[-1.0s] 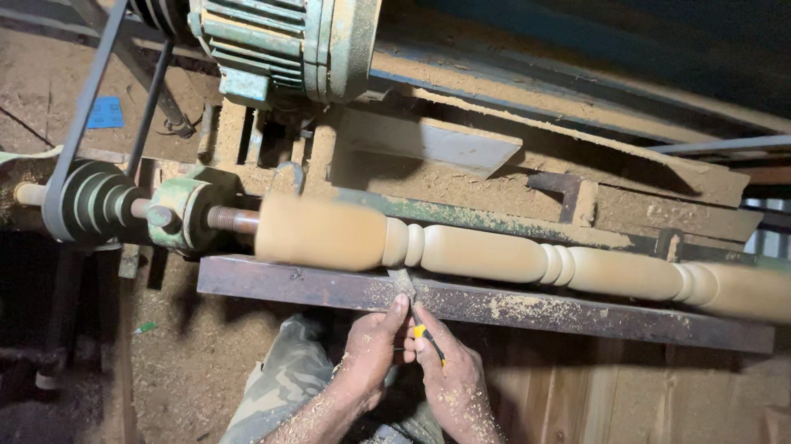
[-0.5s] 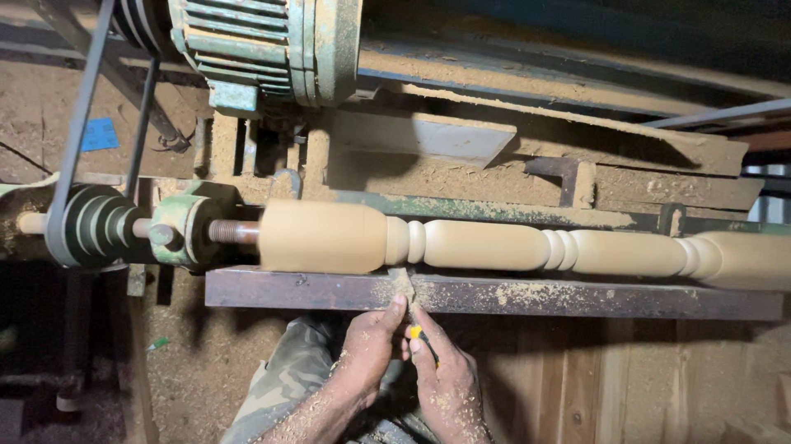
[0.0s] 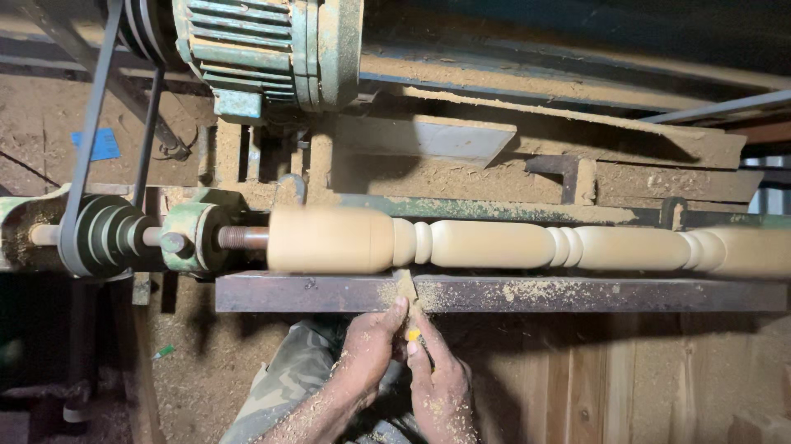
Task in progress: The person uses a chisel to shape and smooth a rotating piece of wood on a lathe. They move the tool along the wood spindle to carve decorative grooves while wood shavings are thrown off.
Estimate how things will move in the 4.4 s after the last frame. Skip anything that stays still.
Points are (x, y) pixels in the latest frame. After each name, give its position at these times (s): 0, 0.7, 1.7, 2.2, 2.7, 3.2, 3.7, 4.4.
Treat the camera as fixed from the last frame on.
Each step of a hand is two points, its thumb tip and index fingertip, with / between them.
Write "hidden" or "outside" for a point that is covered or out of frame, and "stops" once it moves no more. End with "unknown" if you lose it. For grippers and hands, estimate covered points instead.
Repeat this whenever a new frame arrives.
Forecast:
left hand: (400, 302)/(413, 333) (404, 299)/(414, 332) (408, 305)/(423, 334) (406, 304)/(409, 341) (398, 311)/(403, 343) (385, 312)/(400, 338) (389, 310)/(402, 328) (359, 335)/(372, 344)

